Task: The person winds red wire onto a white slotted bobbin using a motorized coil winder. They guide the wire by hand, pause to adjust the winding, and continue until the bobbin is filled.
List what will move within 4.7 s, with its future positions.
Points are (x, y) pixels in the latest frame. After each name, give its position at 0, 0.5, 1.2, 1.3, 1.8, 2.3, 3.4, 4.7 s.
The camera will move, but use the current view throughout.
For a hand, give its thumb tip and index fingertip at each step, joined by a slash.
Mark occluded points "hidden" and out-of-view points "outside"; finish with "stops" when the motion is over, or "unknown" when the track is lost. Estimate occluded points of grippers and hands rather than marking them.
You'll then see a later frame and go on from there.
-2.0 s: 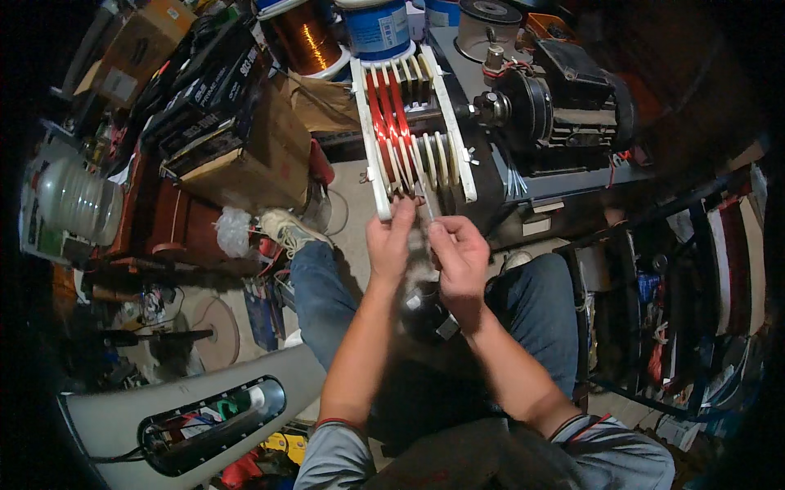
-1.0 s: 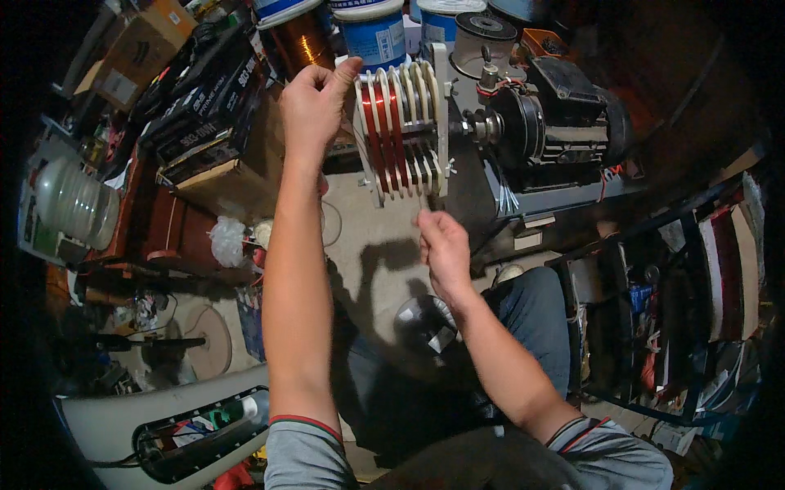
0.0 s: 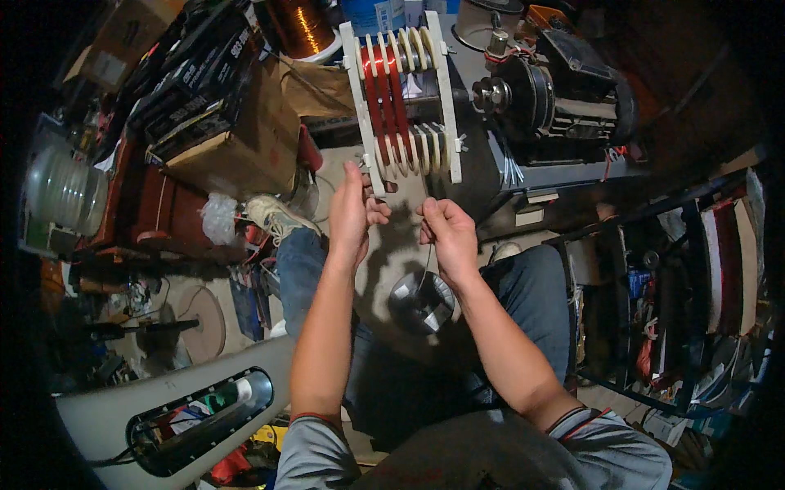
white slotted bobbin with red wire coils: (400, 103) (405, 106) (417, 110) (422, 105) stops
thin red wire strand: (427, 196) (425, 216) (424, 253) (422, 248) (424, 218) (431, 201) (421, 198) (422, 199)
left hand: (350, 163)/(384, 175) (365, 173)/(383, 175) (365, 186)/(382, 188) (397, 217)/(405, 210) (435, 228)/(434, 238) (432, 208)/(440, 220) (425, 206)/(440, 220) (425, 208)/(437, 221)
right hand: (427, 202)/(420, 214) (415, 254)/(413, 230) (430, 264)/(430, 272) (431, 262)/(431, 270) (435, 242)/(432, 254) (438, 223)/(428, 230) (433, 223)/(422, 222) (433, 222)/(420, 222)

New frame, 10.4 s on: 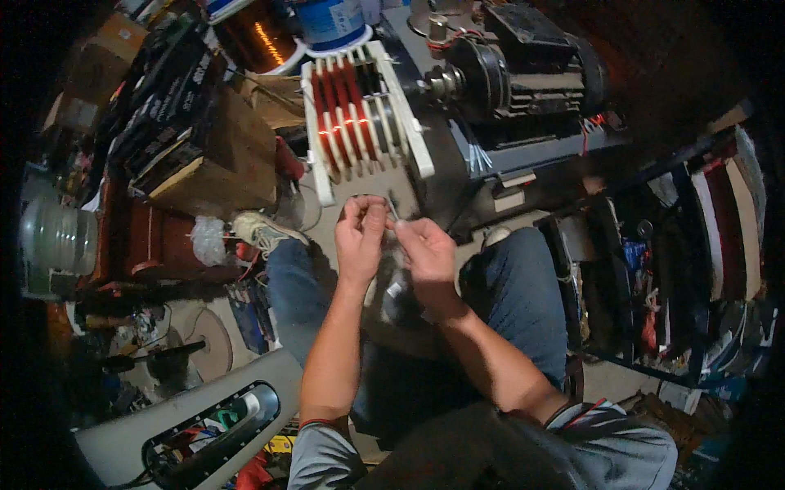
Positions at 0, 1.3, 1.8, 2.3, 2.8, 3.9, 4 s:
thin red wire strand: (394, 213) (406, 201) (403, 208) (406, 200) (411, 221) stops
left hand: (373, 204)/(383, 206) (352, 190)/(356, 188) (358, 198)/(356, 194) (406, 210)/(422, 208) (348, 190)/(360, 186) (343, 200)/(342, 196) (343, 201)/(342, 195)
right hand: (402, 229)/(397, 238) (411, 209)/(407, 218) (408, 214)/(406, 224) (413, 210)/(409, 220) (415, 228)/(414, 238) stops

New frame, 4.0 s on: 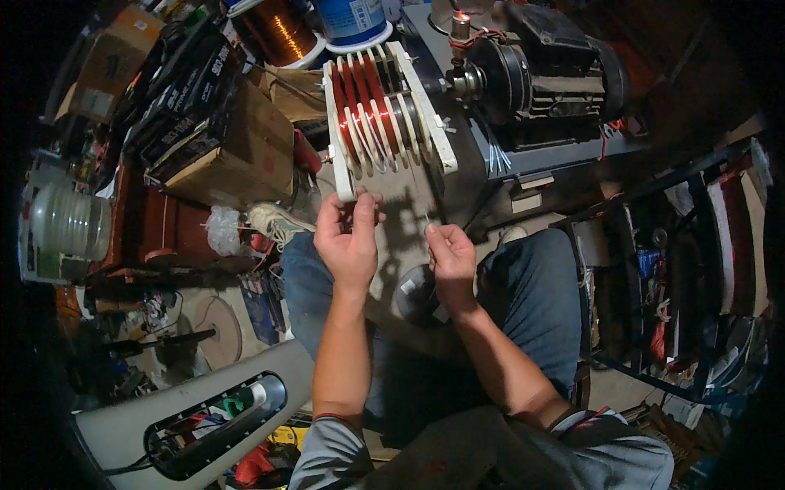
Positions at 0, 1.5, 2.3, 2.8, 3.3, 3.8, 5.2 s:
thin red wire strand: (427, 218) (422, 204) stops
left hand: (362, 196)/(361, 190) (425, 211)/(436, 219) stops
right hand: (433, 229)/(431, 239) (435, 221)/(428, 232) (431, 221)/(421, 226) (432, 222)/(423, 229) (432, 221)/(420, 225) stops

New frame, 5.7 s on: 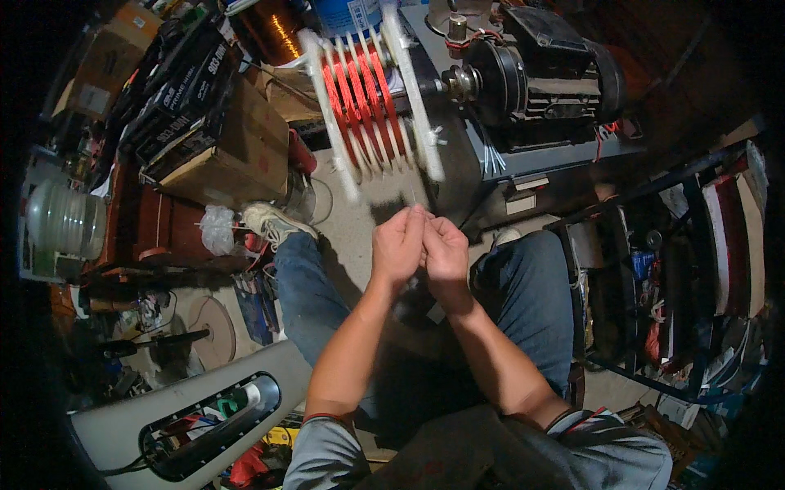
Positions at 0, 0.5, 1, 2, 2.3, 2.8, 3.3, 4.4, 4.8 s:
thin red wire strand: (415, 200) (412, 201) (409, 200) (412, 199) (412, 200) (411, 200) (411, 200) (421, 209) (417, 225)
left hand: (418, 209)/(427, 220) (415, 209)/(425, 220) (414, 209)/(423, 219) (414, 209)/(424, 219) (415, 209)/(423, 220) (414, 208)/(423, 218) (414, 208)/(421, 218) (411, 182)/(424, 181) (404, 156)/(423, 158)
right hand: (425, 220)/(415, 228) (424, 220)/(414, 227) (421, 220)/(414, 228) (420, 221)/(413, 229) (422, 221)/(412, 227) (420, 221)/(413, 227) (420, 220)/(411, 224) (430, 239)/(424, 244) (429, 266)/(426, 271)

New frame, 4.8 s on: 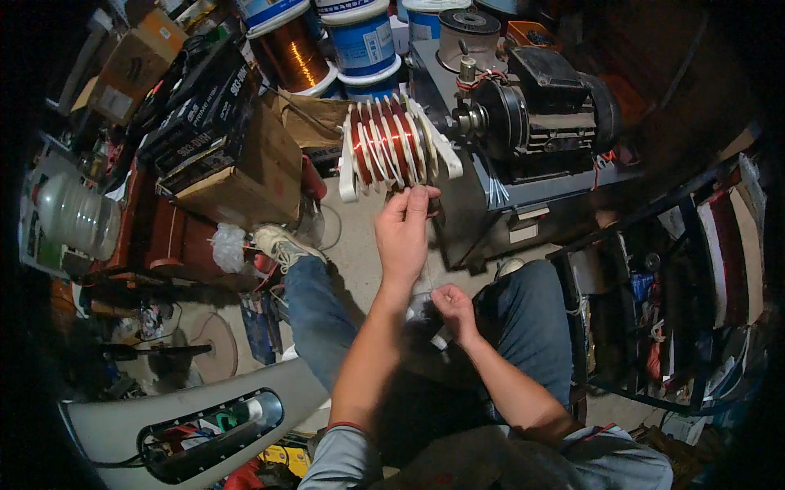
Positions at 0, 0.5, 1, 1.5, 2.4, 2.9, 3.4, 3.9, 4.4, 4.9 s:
white slotted bobbin with red wire coils: (392, 142) (392, 142) (393, 144) (396, 144) (389, 120) (389, 140) (381, 131) (381, 125) (391, 143) (386, 133)
thin red wire strand: (427, 251) (427, 198) (443, 215) (443, 213) (428, 184) (431, 221) (430, 221) (433, 215) (433, 212) (430, 209)
left hand: (418, 187)/(435, 189) (418, 195)/(431, 201) (398, 200)/(417, 209) (397, 191)/(414, 205) (384, 108)/(354, 114) (328, 84)/(337, 85) (350, 178)/(364, 181) (322, 127)/(338, 151) (340, 114)/(342, 106) (359, 190)/(371, 191)
right hand: (436, 291)/(433, 296) (431, 213)/(423, 207) (449, 224)/(444, 216) (449, 222)/(449, 220) (434, 189)/(428, 198) (433, 228)/(428, 237) (432, 227)/(427, 237) (435, 219)/(428, 227) (434, 217)/(427, 229) (433, 214)/(426, 222)

